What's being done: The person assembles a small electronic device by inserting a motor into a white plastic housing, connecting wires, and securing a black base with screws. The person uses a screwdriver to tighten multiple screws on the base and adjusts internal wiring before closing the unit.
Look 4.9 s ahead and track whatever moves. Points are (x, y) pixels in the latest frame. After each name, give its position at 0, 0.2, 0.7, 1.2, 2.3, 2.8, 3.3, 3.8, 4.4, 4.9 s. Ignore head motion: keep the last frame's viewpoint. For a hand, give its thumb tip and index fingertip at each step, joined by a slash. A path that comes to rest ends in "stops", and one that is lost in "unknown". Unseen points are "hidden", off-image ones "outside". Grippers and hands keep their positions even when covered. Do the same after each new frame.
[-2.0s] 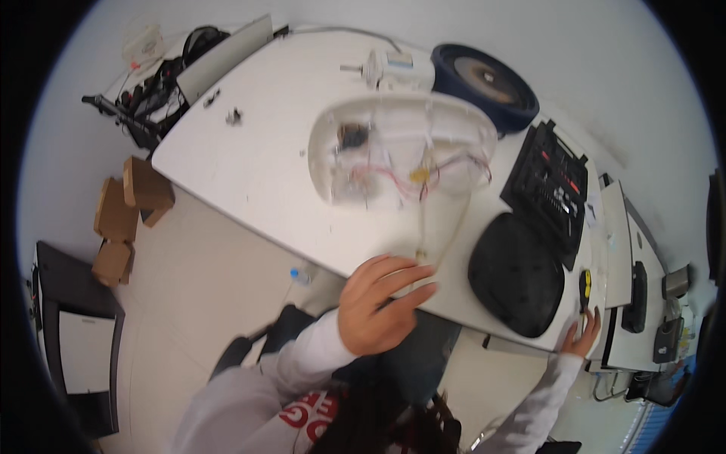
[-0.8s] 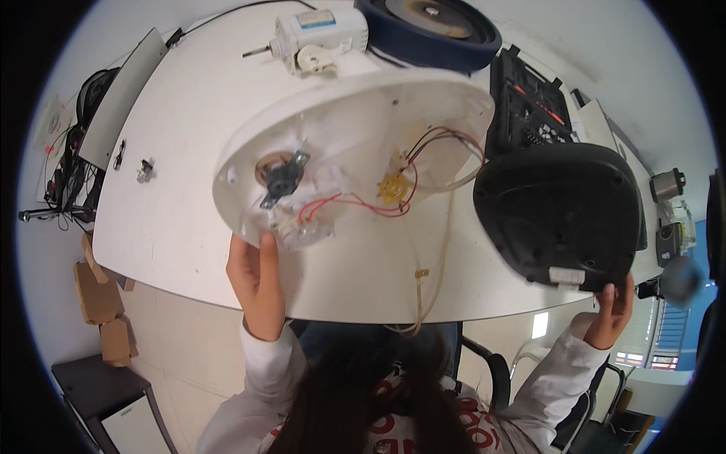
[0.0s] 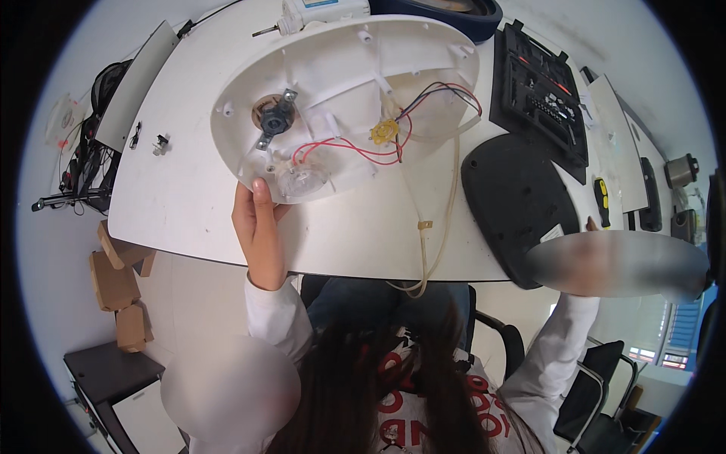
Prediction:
white plastic fan housing: (340, 108) (336, 104) (308, 103) (295, 114) (307, 131) (297, 147) (297, 147) (297, 147) (299, 144) (303, 142)
black plastic base cover: (520, 204) (538, 218) stops
cream power cord: (424, 225) (424, 225) (485, 220) (464, 113) (462, 139) (437, 150) (439, 145) (431, 145) (434, 151) (434, 151)
left hand: (255, 177)/(268, 159) (254, 179)/(266, 164) (218, 191)/(237, 167) (206, 197)/(222, 171) (208, 191)/(225, 171) (205, 254)/(167, 225) (410, 184)/(418, 153) (402, 163)/(398, 114) (400, 158)/(398, 116) (406, 161)/(408, 121)
right hand: (579, 240)/(588, 222) (500, 257)/(514, 225) (492, 224)/(484, 216) (473, 112)/(467, 98) (454, 144)/(453, 121) (446, 154)/(443, 135) (444, 152)/(438, 125) (434, 152)/(433, 124) (475, 186)/(478, 158) (525, 292)/(547, 253)

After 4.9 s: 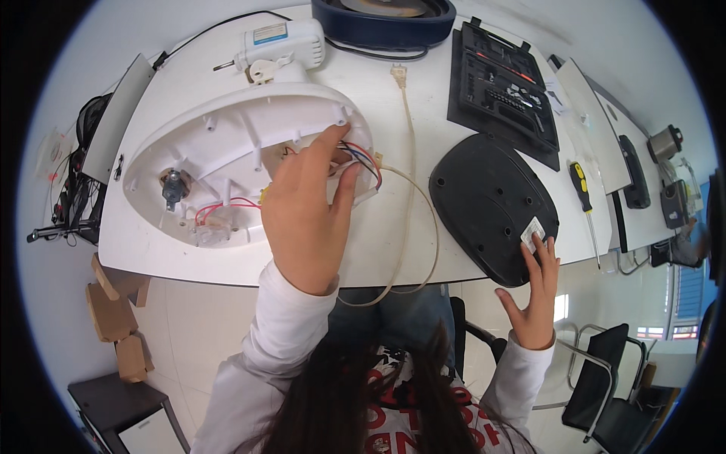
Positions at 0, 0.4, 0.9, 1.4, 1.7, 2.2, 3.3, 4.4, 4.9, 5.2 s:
white plastic fan housing: (247, 163) (245, 164) (245, 164) (244, 166) (241, 165) (272, 162) (242, 164) (242, 163) (224, 178) (224, 178)
black plastic base cover: (493, 208) (493, 208) (493, 208) (493, 208) (493, 208) (493, 208) (490, 207) (455, 313) (371, 320) (358, 357)
cream power cord: (382, 166) (384, 165) (381, 156) (375, 158) (370, 150) (364, 149) (385, 172) stops
left hand: (351, 170)/(343, 130) (348, 168)/(340, 130) (348, 170)/(336, 130) (349, 172)/(336, 130) (341, 168)/(332, 133) (337, 157)/(352, 88) (334, 174)/(354, 139) (346, 153)/(362, 129) (160, 215)/(168, 181) (224, 343)/(230, 330)
right hand: (504, 288)/(522, 245) (436, 250)/(440, 228) (453, 223)/(453, 211) (417, 192)/(420, 170) (378, 155)/(374, 149) (372, 156)/(367, 146) (493, 299)/(516, 238) (543, 273)/(515, 250) (440, 257)/(403, 244) (404, 279)/(369, 269)

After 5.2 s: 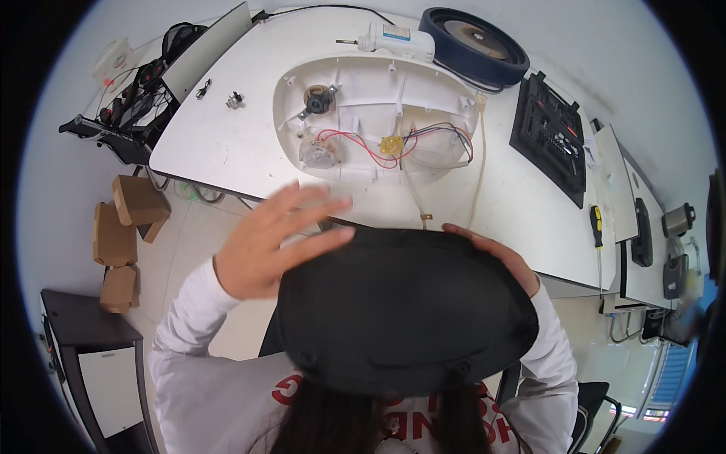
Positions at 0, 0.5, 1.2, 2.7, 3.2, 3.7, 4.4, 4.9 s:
black plastic base cover: (406, 310) (277, 189) (277, 167) (465, 247) (452, 234) (449, 251) (494, 237) (504, 227)
cream power cord: (425, 218) (425, 218) (469, 155) (451, 145) (452, 150) (457, 154) hidden hidden
left hand: (309, 251)/(339, 229) (190, 221)/(183, 184) (197, 171)/(214, 144) (436, 204)/(408, 120) (437, 213)/(388, 109) (436, 170)/(437, 160) (426, 123)/(437, 139) (430, 115)/(428, 122)
right hand: (473, 238)/(441, 230) (429, 229)/(446, 204) (470, 162)/(472, 159) (436, 147)/(454, 135) (439, 150)/(454, 135) (445, 150)/(461, 115) (433, 146)/(441, 113) (434, 143)/(439, 113)

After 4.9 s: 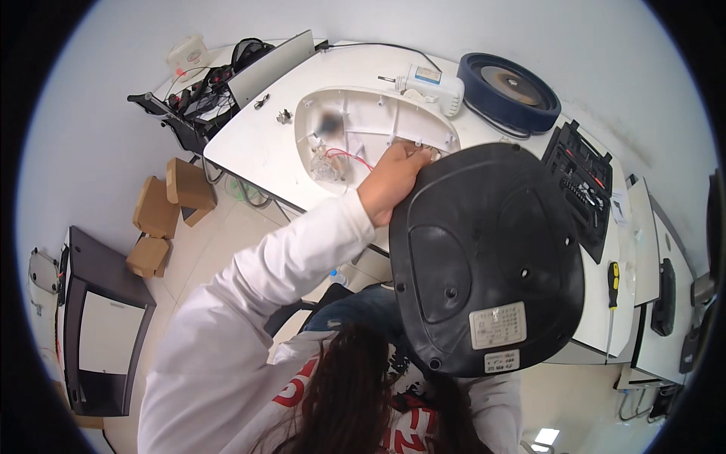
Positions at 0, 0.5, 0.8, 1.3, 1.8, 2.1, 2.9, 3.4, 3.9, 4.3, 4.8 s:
white plastic fan housing: (372, 134) (372, 134) (372, 134) (372, 134) (372, 134) (372, 134) (375, 100) (380, 99) (391, 103) (403, 109) (410, 112)
black plastic base cover: (488, 259) (371, 291) (331, 175) (264, 148) (337, 161) (365, 155) (375, 157) (382, 156) (399, 161) (407, 163) (409, 166)
cream power cord: hidden (466, 183) (467, 187) (468, 194) (468, 189) (465, 191) (446, 286) stops
left hand: (432, 147)/(436, 156) (319, 253)/(328, 234) (229, 195)/(247, 165) (192, 187)/(209, 165) (245, 168)/(268, 150) (270, 158)/(288, 146) (293, 156)/(301, 152) (304, 155)/(303, 141) (325, 162)/(319, 139) (334, 162)/(326, 134) (329, 169)/(318, 138)
right hand: (444, 177)/(455, 151) (449, 181)/(462, 175) (458, 188)/(462, 183) (468, 196)/(463, 191) (467, 190)/(468, 184) (464, 192)/(466, 184) (473, 193)/(474, 176) (475, 204)/(479, 186) (497, 204)/(503, 188) stops

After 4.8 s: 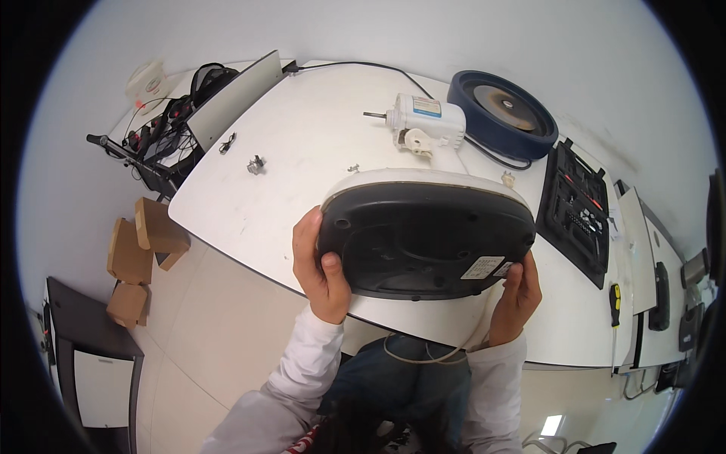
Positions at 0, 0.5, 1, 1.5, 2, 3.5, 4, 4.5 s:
white plastic fan housing: (431, 177) (439, 182) (445, 116) (462, 98) (448, 118) (428, 205) (445, 241) (434, 244)
black plastic base cover: (427, 241) (433, 244) (437, 204) (461, 197) (427, 209) (435, 255) (450, 265) (441, 287)
cream power cord: (459, 347) (459, 347) (459, 347) (482, 315) (493, 295) (490, 327) stops
yellow and black screwdriver: (615, 323) (615, 323) (615, 323) (615, 323) (615, 323) (659, 290) (660, 141) (410, 76)
left hand: (332, 258)/(309, 212) (356, 259)/(319, 215) (366, 202)/(322, 155) (406, 186)/(371, 151) (330, 211)/(307, 173) (403, 274)/(370, 215) (421, 294)/(391, 235) (415, 302)/(393, 243)
right hand: (516, 262)/(520, 243) (522, 259)/(527, 239) (539, 229)/(542, 212) (558, 223)/(552, 207) (528, 238)/(536, 212) (657, 299)/(671, 287) (686, 154)/(682, 130) (453, 38)/(447, 29)

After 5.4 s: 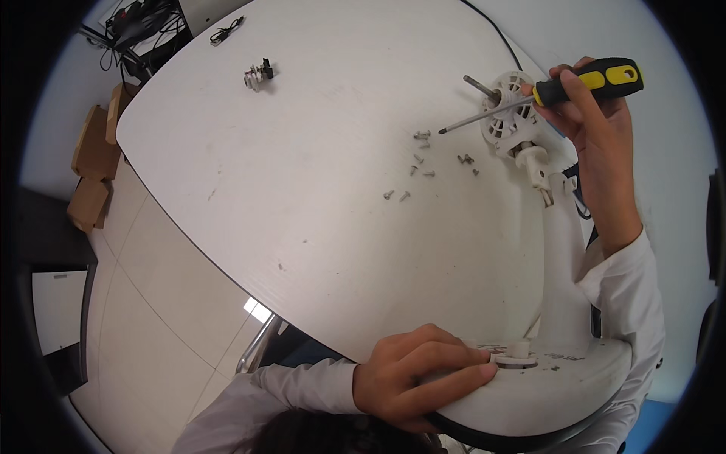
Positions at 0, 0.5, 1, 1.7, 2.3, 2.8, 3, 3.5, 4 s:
white plastic fan housing: (539, 380) (539, 382) (541, 383) (537, 380) (536, 382) (553, 352) (628, 310) (640, 320) (643, 317)
black plastic base cover: (522, 443) (522, 444) (523, 442) (516, 439) (514, 438) (537, 391) (566, 381) (579, 389) (578, 385)
yellow and black screwdriver: (542, 96) (539, 95) (542, 92) (558, 86) (576, 80) hidden outside outside outside
small silver screw: (424, 134) (424, 134) (424, 134) (435, 127) (442, 112) hidden (565, 367) (559, 293) (548, 273)
left hand: (475, 411)/(480, 364) (470, 394)/(492, 356) (470, 395)/(490, 355) (471, 406)/(488, 354) (466, 409)/(483, 354) (476, 385)/(488, 334) (515, 374)/(525, 315) (545, 395)/(553, 324) (545, 394)/(553, 327)
right hand: (566, 74)/(566, 67) (563, 76)/(564, 67) (569, 72)/(569, 65) (588, 68)/(585, 65) (626, 71)/(613, 66) unknown

